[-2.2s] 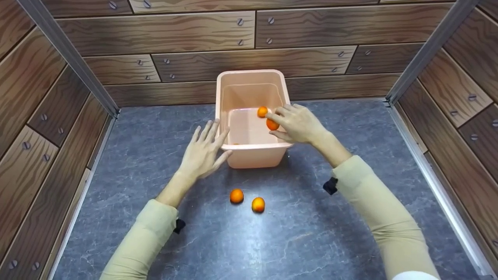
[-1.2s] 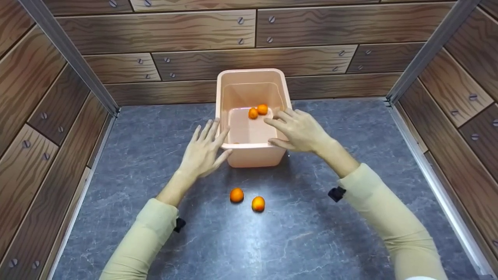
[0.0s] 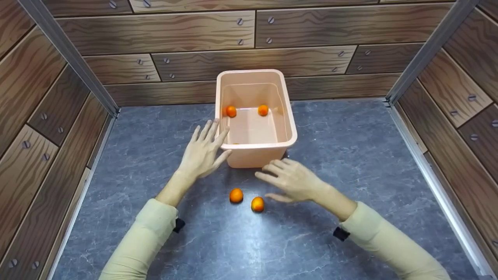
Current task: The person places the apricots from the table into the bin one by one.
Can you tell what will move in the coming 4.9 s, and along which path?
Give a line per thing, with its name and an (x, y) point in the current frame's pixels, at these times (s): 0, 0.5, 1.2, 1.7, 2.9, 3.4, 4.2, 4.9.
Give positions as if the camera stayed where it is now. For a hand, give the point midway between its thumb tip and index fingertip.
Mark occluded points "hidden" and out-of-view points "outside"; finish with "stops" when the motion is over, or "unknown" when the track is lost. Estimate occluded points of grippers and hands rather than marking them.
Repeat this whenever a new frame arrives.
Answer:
yellow-orange apricot: (258, 205) (258, 205) (257, 205) (256, 205) (263, 181) (264, 168) (266, 141) (269, 126)
right hand: (268, 186) (263, 201) (260, 208) (261, 209) (266, 187) (268, 172) (269, 146) (273, 132)

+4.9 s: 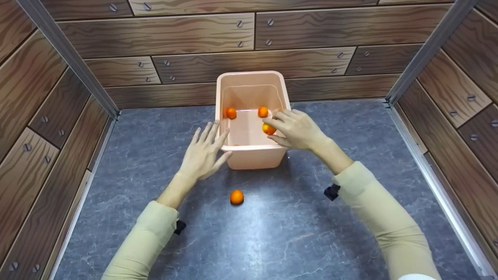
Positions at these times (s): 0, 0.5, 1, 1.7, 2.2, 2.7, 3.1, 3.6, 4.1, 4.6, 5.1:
yellow-orange apricot: (269, 128) (270, 124) (257, 143) hidden hidden hidden hidden hidden hidden hidden hidden
right hand: (273, 133) (273, 130) (271, 131) (268, 148) (263, 167) (255, 189) (250, 200) (246, 203) (243, 202) (244, 205) (247, 204)

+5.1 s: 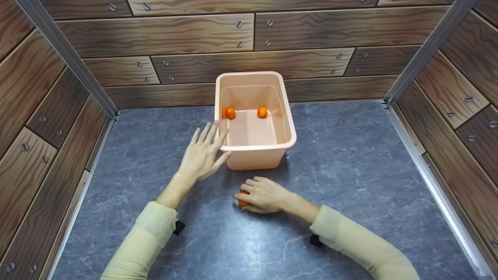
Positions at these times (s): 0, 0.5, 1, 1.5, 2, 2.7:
orange apricot: (243, 199) (250, 196) (256, 191) (260, 177) (265, 159) (271, 136)
right hand: (246, 205) (252, 202) (257, 196) (260, 182) (264, 165) (271, 142)

